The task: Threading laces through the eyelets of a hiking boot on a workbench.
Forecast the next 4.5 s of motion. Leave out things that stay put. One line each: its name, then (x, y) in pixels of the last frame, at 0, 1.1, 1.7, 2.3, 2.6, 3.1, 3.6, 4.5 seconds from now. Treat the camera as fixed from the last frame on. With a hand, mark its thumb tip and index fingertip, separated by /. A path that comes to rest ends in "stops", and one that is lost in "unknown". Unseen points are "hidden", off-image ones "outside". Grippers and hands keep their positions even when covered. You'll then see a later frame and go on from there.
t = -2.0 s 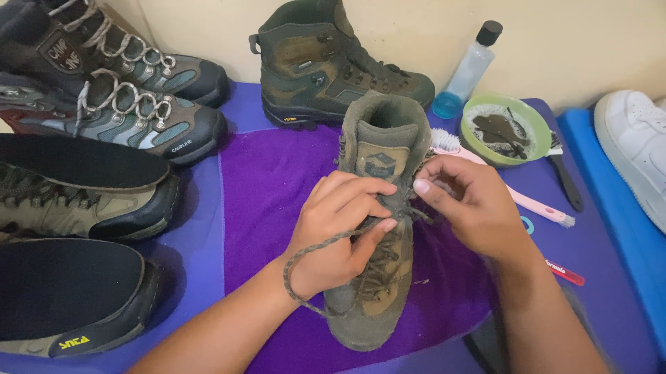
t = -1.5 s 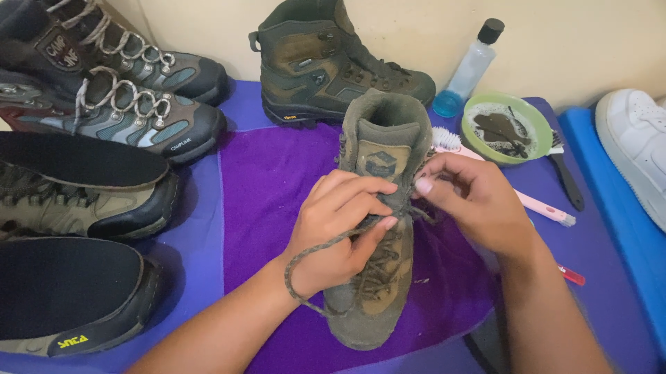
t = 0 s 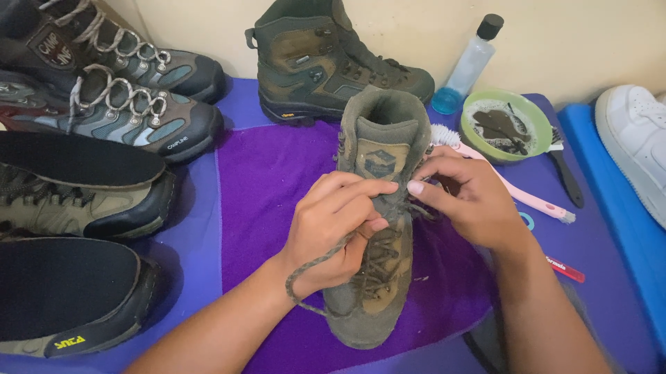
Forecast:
grey-brown patterned bootlace: (377, 231) (377, 230) (376, 232) (380, 233) (377, 229) (372, 228) (353, 239) (373, 233)
left hand: (382, 213)/(372, 224) (383, 215)/(370, 237) (375, 207)/(371, 230) (384, 214)/(389, 221) (357, 207)/(370, 209) (323, 193)/(331, 190) (298, 178)/(303, 163) (341, 196)/(347, 183)
right hand: (410, 187)/(410, 189) (405, 186)/(409, 187) (406, 191)/(407, 187) (404, 199)/(406, 190) (410, 192)/(409, 187) (426, 188)/(415, 186) (366, 235)/(379, 212) (398, 219)/(406, 225)

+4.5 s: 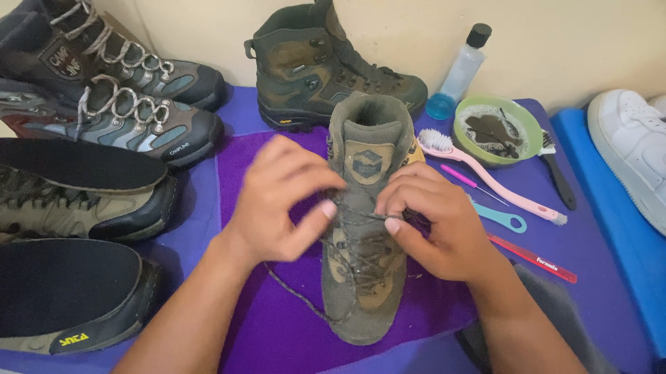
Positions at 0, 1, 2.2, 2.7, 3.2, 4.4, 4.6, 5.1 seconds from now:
left hand: (331, 200)/(337, 187) (349, 224)/(357, 208) (306, 178)/(318, 187) (298, 165)/(308, 161) (349, 215)/(350, 204) (354, 220)/(354, 203) (336, 216)/(348, 199) (322, 199)/(335, 194)
right hand: (385, 221)/(394, 226) (394, 196)/(386, 218) (355, 218)/(359, 218) (368, 220)/(360, 218) (402, 222)/(385, 200) (366, 222)/(362, 222) (388, 232)/(411, 237) (388, 210)/(410, 221)

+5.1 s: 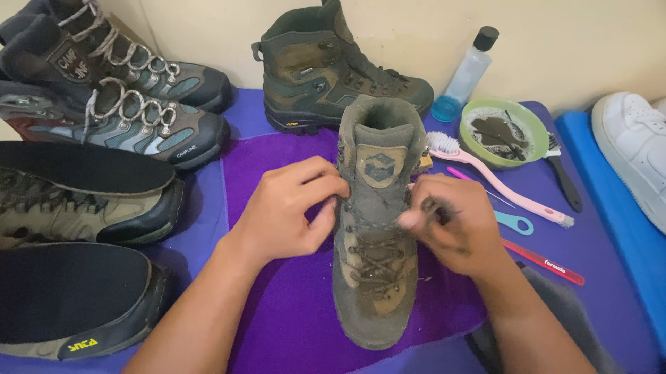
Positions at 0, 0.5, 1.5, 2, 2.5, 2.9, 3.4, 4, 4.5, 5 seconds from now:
grey-brown patterned bootlace: (381, 239) (383, 242) (378, 241) (385, 239) (379, 242) (376, 244) (368, 256) (378, 264) (350, 254) (350, 255)
left hand: (331, 202)/(344, 197) (332, 210)/(352, 190) (348, 215)/(353, 192) (341, 213)/(351, 191) (338, 212)/(351, 191) (341, 210)/(352, 189) (341, 211)/(352, 190) (334, 206)/(352, 188) (338, 188)/(347, 181) (341, 189)/(340, 176)
right hand: (398, 213)/(419, 224) (398, 241)/(403, 239) (408, 221)/(386, 221) (424, 213)/(421, 232) (392, 253)/(403, 225) (374, 249)/(388, 222) (364, 227)/(368, 224) (377, 250)/(385, 262) (358, 241)/(344, 220) (357, 235)/(348, 235)

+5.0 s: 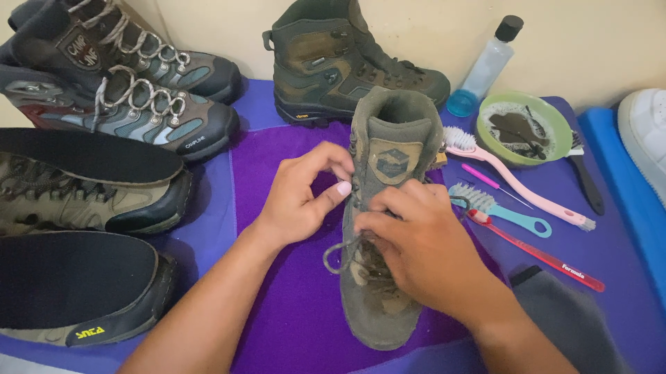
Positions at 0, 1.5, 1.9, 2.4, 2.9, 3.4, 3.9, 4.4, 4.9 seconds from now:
grey-brown patterned bootlace: (359, 251) (427, 248) (426, 245) (421, 239) (422, 240) (424, 239) (418, 236) stops
left hand: (352, 183)/(350, 169) (353, 190)/(352, 184) (400, 220)/(391, 215) (389, 215)/(382, 222) (401, 229)/(383, 228) (399, 228)/(393, 227) (375, 210)/(368, 238) (403, 221)/(389, 226) (397, 217)/(388, 224)
right hand: (367, 231)/(358, 231) (526, 184)/(463, 237) (414, 218)/(420, 200) (413, 201)/(421, 199) (412, 203)/(421, 198) (412, 210)/(420, 197) (416, 203)/(418, 193) stops

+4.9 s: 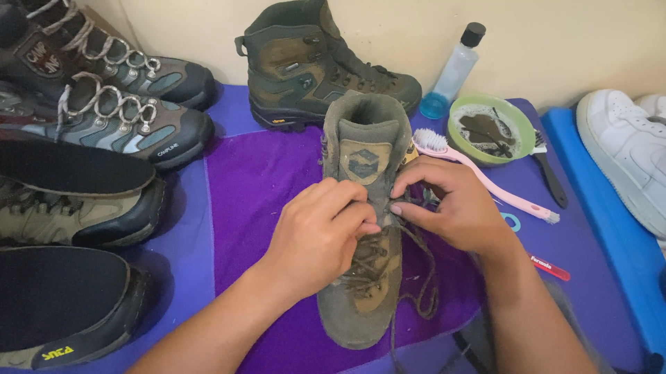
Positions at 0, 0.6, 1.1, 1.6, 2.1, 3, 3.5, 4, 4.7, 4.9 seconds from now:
left hand: (374, 218)/(365, 225) (380, 221)/(376, 203) (348, 212)/(348, 231) (355, 208)/(342, 216) (371, 218)/(363, 214) (357, 214)/(364, 228) (371, 224)/(361, 223) (373, 228)/(359, 223) (372, 234)/(343, 244) (381, 241)/(333, 246)
right hand: (395, 206)/(395, 194) (396, 202)/(395, 193) (394, 195)/(398, 192) (397, 192)/(396, 189) (402, 188)/(396, 188) (416, 185)/(404, 184) (433, 191)/(417, 194) (396, 199)/(396, 193) (390, 204)/(395, 194) (390, 203)/(394, 193)

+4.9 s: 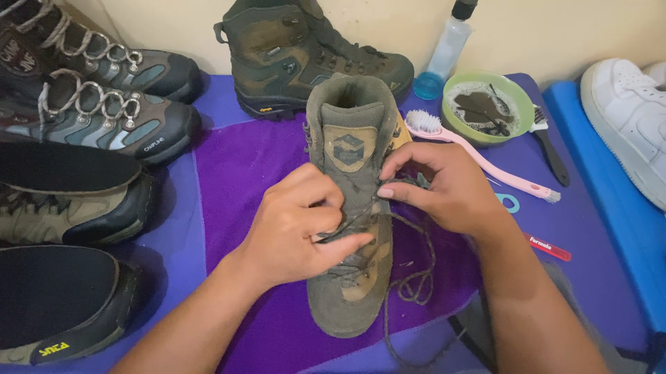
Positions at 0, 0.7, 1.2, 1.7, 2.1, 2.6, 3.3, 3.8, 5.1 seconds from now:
left hand: (368, 229)/(319, 236) (372, 217)/(347, 193) (362, 215)/(343, 219) (342, 230)/(329, 240) (336, 197)/(334, 217) (358, 208)/(344, 202) (329, 206)/(329, 224) (366, 222)/(348, 200) (366, 207)/(355, 212)

